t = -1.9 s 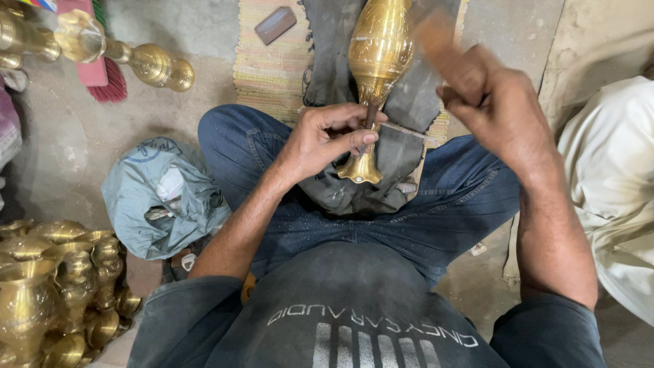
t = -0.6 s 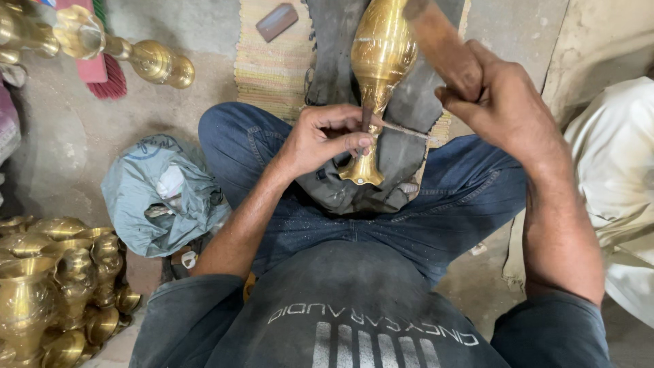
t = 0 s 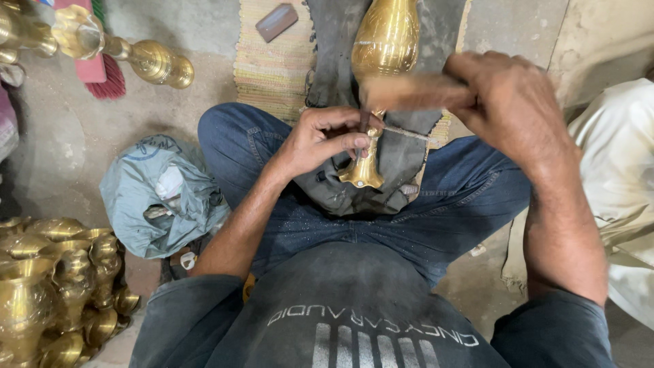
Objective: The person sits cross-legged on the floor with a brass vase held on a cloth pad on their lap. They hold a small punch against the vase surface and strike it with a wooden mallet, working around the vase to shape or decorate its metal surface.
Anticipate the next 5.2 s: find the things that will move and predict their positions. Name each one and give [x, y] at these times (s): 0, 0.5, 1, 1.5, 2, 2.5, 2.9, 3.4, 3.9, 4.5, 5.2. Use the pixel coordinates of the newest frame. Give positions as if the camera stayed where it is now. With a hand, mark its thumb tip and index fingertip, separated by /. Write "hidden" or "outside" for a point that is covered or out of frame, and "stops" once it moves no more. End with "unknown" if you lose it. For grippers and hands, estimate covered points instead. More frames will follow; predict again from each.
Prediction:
wooden mallet stick: [429, 92] [424, 104] [374, 180] [375, 141] [367, 156] [362, 173] [385, 167] [443, 105] [427, 90] [453, 59] [433, 93]
small metal punch: [364, 123] [336, 114] [336, 102] [330, 76] [323, 71] [297, 96] [341, 94] [372, 101] [377, 105] [380, 103] [381, 110]
engraved brass vase: [383, 67] [383, 67] [378, 59] [378, 33] [374, 38] [377, 46] [389, 54] stops
left hand: [365, 141]/[375, 125] [343, 128]/[349, 117] [342, 104]/[343, 87] [351, 72]/[341, 65] [340, 71]/[334, 56] [303, 105]/[305, 84] [351, 119]/[351, 96] [370, 129]/[374, 109] [376, 129]/[375, 107] [380, 127]/[377, 99] [379, 132]/[376, 108]
right hand: [442, 99]/[451, 78] [429, 113]/[444, 101] [380, 182]/[372, 161] [381, 150]/[378, 123] [371, 165]/[368, 139] [367, 176]/[365, 150] [376, 184]/[385, 154] [422, 135]/[444, 123] [429, 116]/[439, 81] [443, 113]/[447, 85] [440, 110]/[447, 84]

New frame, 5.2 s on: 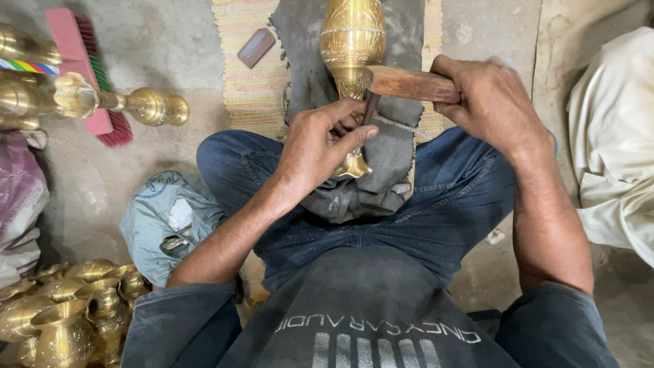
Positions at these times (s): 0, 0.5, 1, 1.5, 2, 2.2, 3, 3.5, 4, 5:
wooden mallet stick: [421, 86] [424, 84] [436, 44] [423, 84] [425, 67] [424, 83] [425, 84] [423, 75] [421, 43] [437, 47]
small metal punch: [370, 111] [368, 111] [367, 109] [365, 114] [363, 113] [364, 118] [362, 119] [359, 118] [357, 124] [335, 97]
left hand: [371, 134]/[365, 110] [371, 132]/[368, 108] [369, 134]/[369, 113] [369, 135]/[369, 114] [369, 136]/[373, 112] [368, 136]/[370, 115] [366, 140]/[370, 119] [360, 139]/[369, 118] [358, 140]/[369, 120] [344, 115]/[345, 95]
right hand: [431, 101]/[434, 74] [434, 103]/[440, 78] [438, 99]/[444, 80] [439, 96]/[441, 68] [435, 88]/[442, 62] [444, 95]/[446, 65] [443, 95]/[448, 75] [436, 94]/[440, 66] [440, 93]/[440, 70] [446, 78]/[464, 59]

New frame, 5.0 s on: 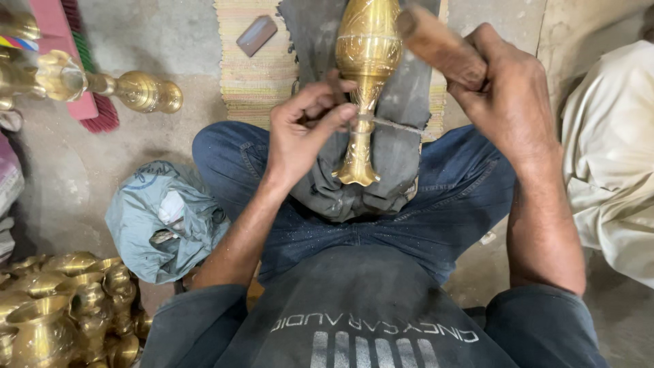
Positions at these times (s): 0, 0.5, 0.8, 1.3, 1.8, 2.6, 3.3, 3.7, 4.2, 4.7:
wooden mallet stick: [442, 47] [435, 69] [437, 56] [437, 79] [444, 73] [449, 77] [452, 75] [456, 72] [449, 56] [463, 30]
small metal punch: [338, 92] [377, 93] [377, 94] [379, 98] [379, 95] [376, 103] [371, 107] [368, 106] stops
left hand: [346, 111]/[348, 91] [375, 120]/[372, 93] [376, 120]/[374, 89] [378, 123]/[375, 94] [378, 123]/[377, 93] [378, 127]/[380, 99] [371, 128]/[373, 99] [370, 128]/[375, 102] stops
right hand: [449, 79]/[469, 61] [447, 93]/[462, 69] [452, 92]/[470, 68] [457, 96]/[466, 78] [457, 93]/[471, 71] [460, 90]/[478, 68] [467, 87]/[482, 63] [462, 81]/[478, 60] [468, 72]/[477, 54] [459, 75]/[477, 51]

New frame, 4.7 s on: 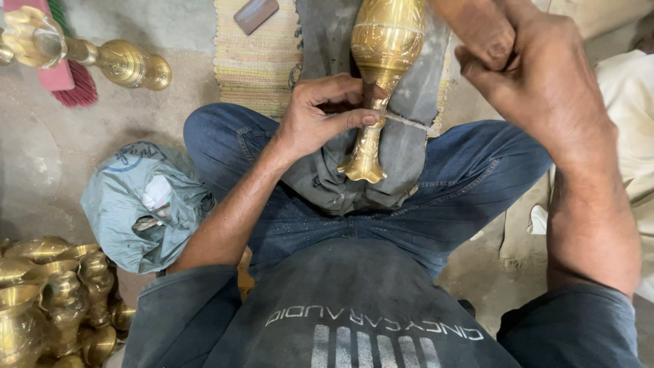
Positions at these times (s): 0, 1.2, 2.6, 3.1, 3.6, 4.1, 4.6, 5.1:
wooden mallet stick: [474, 25] [516, 39] hidden hidden hidden [402, 191] [438, 72] [443, 58]
small metal punch: [368, 99] [321, 99] [281, 99] [316, 85] [332, 87] [360, 91] [369, 89] [371, 92]
engraved brass vase: [385, 59] [385, 59] [366, 33] [369, 33] [374, 33] [379, 53] stops
left hand: [373, 122]/[379, 97] [338, 100]/[341, 90] [294, 107]/[291, 97] [330, 104]/[327, 76] [343, 105]/[342, 78] [360, 115]/[355, 87] [369, 114]/[364, 83] [371, 114]/[365, 86]
right hand: [466, 70]/[487, 47] [490, 88]/[526, 58] outside unknown

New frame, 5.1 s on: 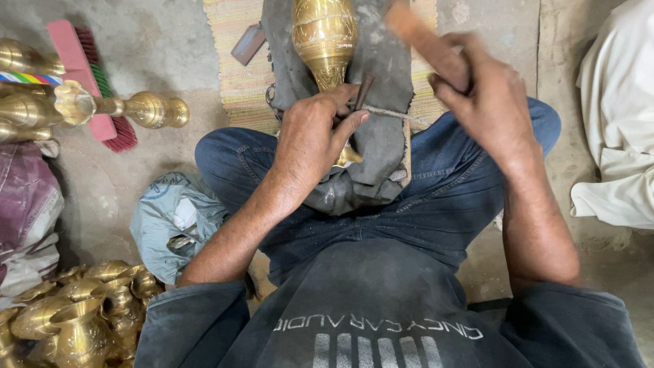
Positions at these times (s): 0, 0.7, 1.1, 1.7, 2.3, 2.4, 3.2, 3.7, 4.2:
wooden mallet stick: [431, 47] [421, 44] [431, 52] [420, 59] [410, 79] [422, 57] [431, 42] [412, 68] [418, 74]
small metal punch: [362, 94] [362, 99] [362, 103] [361, 105] [361, 107] [360, 107] [361, 110] stops
left hand: [365, 115]/[356, 89] [365, 123]/[355, 100] [365, 125]/[357, 99] [363, 130]/[357, 104] [363, 130]/[358, 106] [361, 131]/[359, 104] [364, 133]/[358, 105] [365, 135]/[364, 107] [366, 137]/[363, 109]
right hand: [428, 89]/[447, 43] [430, 102]/[428, 72] [424, 96]/[432, 64] [422, 97]/[435, 77] [425, 101]/[431, 75] [428, 104]/[431, 75] [440, 100]/[440, 82] [442, 93]/[449, 68] [440, 91]/[444, 63]

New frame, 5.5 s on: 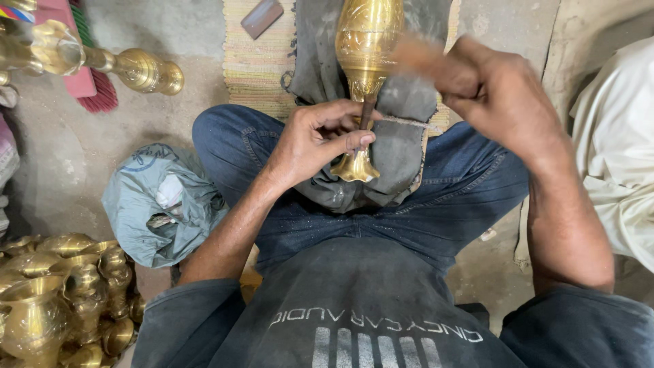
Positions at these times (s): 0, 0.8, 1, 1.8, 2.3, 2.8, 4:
wooden mallet stick: [437, 64] [434, 86] [437, 88] [437, 92] [423, 75] [424, 78] [453, 56]
small metal punch: [366, 116] [360, 119] [359, 120] [353, 127] [378, 98] [378, 96] [372, 100]
left hand: [368, 140]/[373, 114] [363, 142]/[370, 117] [362, 140]/[371, 121] [356, 147]/[366, 126] [377, 121]/[376, 93] [374, 121]/[372, 93] [372, 124]/[370, 93]
right hand: [440, 97]/[451, 74] [449, 94]/[452, 69] [451, 96]/[453, 74] [440, 104]/[445, 72] [440, 114]/[445, 60] [432, 105]/[450, 85] [443, 105]/[460, 81]

